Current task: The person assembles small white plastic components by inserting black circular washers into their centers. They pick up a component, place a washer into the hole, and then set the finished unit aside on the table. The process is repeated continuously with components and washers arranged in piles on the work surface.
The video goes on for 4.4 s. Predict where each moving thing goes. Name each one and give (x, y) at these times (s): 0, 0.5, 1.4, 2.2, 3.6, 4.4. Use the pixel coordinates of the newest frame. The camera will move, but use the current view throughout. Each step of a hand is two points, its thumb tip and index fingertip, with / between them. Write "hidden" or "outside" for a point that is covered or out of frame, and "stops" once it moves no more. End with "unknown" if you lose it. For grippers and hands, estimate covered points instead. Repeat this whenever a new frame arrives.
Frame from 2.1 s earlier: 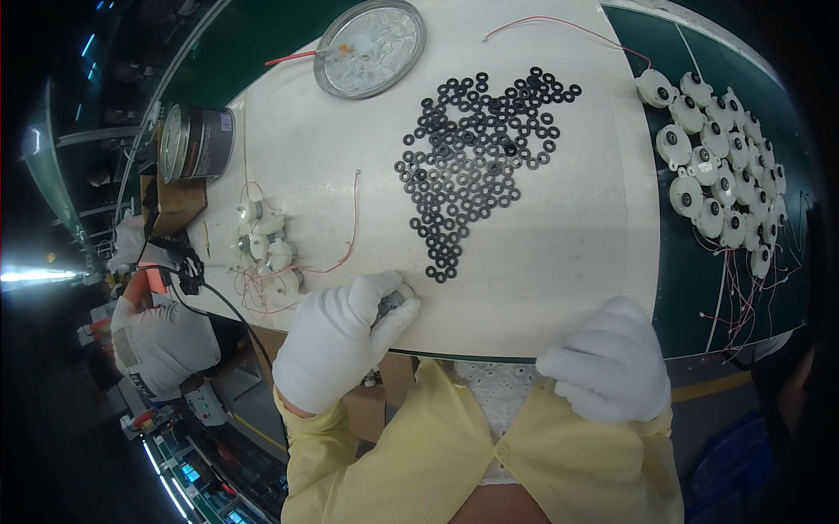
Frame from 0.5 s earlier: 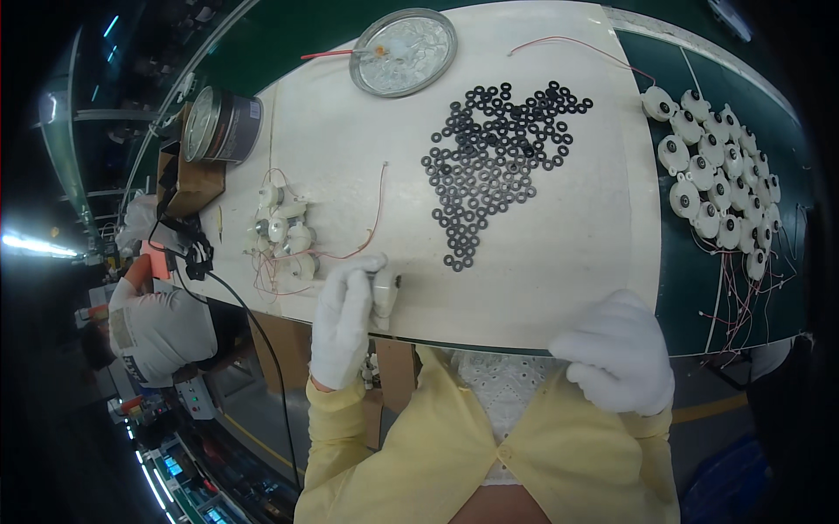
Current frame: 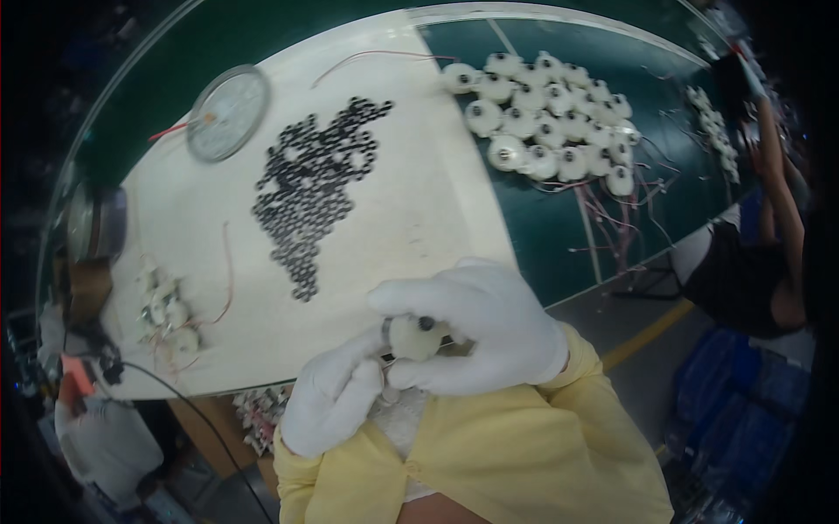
white plastic motor component with wires: (413, 337) (650, 184) (639, 161) (640, 157) (640, 157) hidden
black circular washer: (426, 324) hidden hidden hidden (644, 153) hidden
left hand: (380, 376)/(392, 340) (416, 405)/(434, 372) (400, 391)/(427, 365) (416, 391)/(434, 359) (403, 392)/(429, 364) (130, 295)/(132, 293)
right hand: (410, 372)/(381, 288) (636, 202)/(643, 157) (635, 183)/(644, 144) (619, 207)/(621, 185) (642, 166)/(652, 140) (464, 352)/(430, 324)

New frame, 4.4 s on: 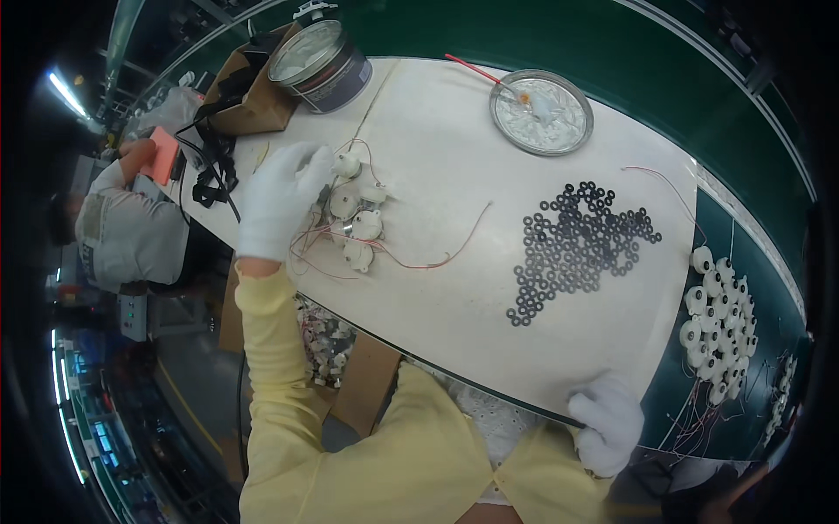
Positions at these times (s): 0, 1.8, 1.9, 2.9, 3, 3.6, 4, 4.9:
white plastic motor component with wires: hidden hidden hidden (460, 325) (455, 326) (489, 308) (488, 321) (469, 323)
right hand: (572, 436)/(574, 403) (550, 434)/(553, 403) (548, 434)/(552, 404) (542, 426)/(554, 393) (541, 426)/(554, 391) (538, 427)/(552, 392) (539, 425)/(553, 393) (535, 401)/(570, 354)

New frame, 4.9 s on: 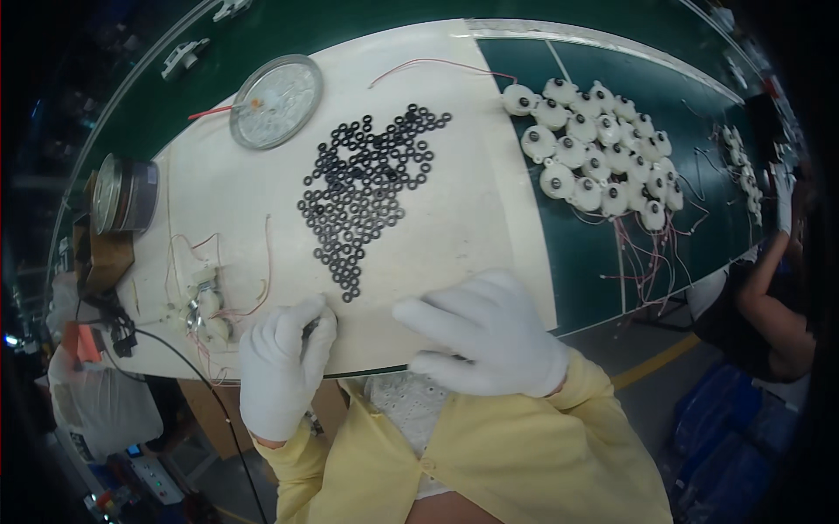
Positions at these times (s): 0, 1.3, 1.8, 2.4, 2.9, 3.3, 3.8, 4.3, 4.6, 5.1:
white plastic motor component with wires: (312, 330) (654, 230) (634, 223) stops
white plastic motor component with wires: (203, 276) (203, 276) (205, 277) (83, 398) (161, 357) (230, 324) (305, 290) (305, 269) (311, 270) (304, 300)
left hand: (331, 326)/(322, 305) (226, 331)/(205, 302) (212, 268)/(198, 256) (102, 401)/(58, 397) (189, 523)/(165, 495) (292, 308)/(280, 275) (299, 288)/(294, 266) (307, 276)/(299, 247) (316, 276)/(310, 249) (297, 307)/(294, 288)
right hand: (414, 362)/(398, 304) (641, 239)/(648, 230) (440, 352)/(437, 322) (428, 380)/(406, 358) (429, 389)/(400, 365) (419, 388)/(392, 365) stops

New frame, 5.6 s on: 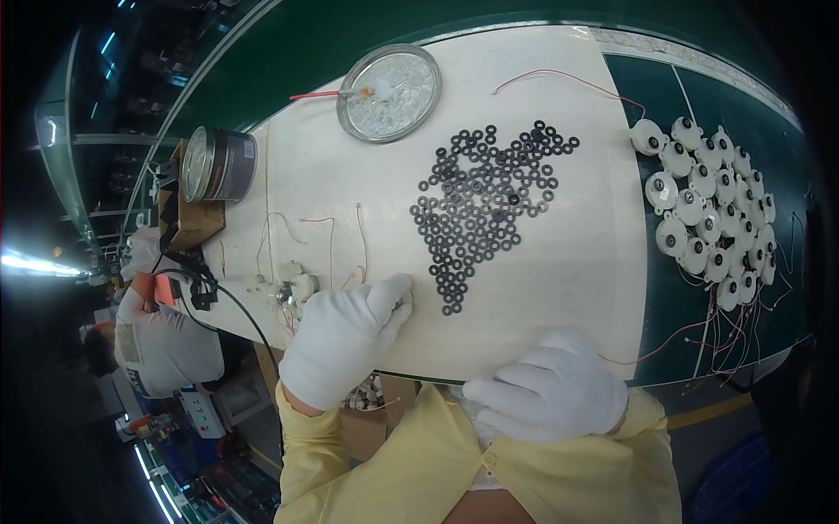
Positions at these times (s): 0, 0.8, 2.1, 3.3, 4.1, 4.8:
white plastic motor component with wires: (400, 305) (499, 412) hidden hidden hidden hidden
white plastic motor component with wires: hidden hidden hidden (282, 265) (336, 286) (403, 311)
left hand: (396, 307)/(397, 286) (486, 408)/(502, 351) (275, 330)/(261, 298) (299, 258)/(286, 266) (85, 380)/(79, 359) (399, 308)/(401, 291)
right hand: (489, 414)/(480, 387) (483, 421)/(494, 370) (770, 350)/(781, 324) (517, 410)/(505, 386) (511, 414)/(495, 388) (502, 420)/(490, 392)

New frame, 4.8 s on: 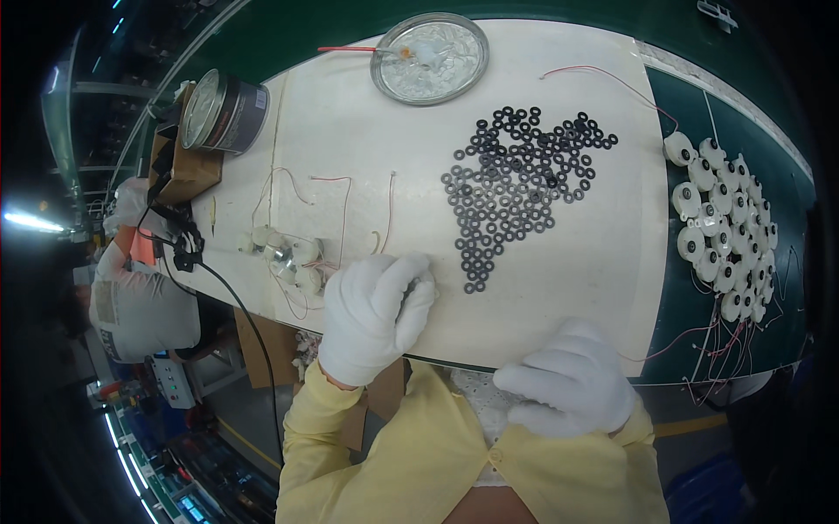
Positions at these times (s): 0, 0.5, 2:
white plastic motor component with wires: (416, 286) (422, 247) hidden
left hand: (410, 282)/(416, 263) (429, 254)/(434, 230) (425, 248)/(448, 223)

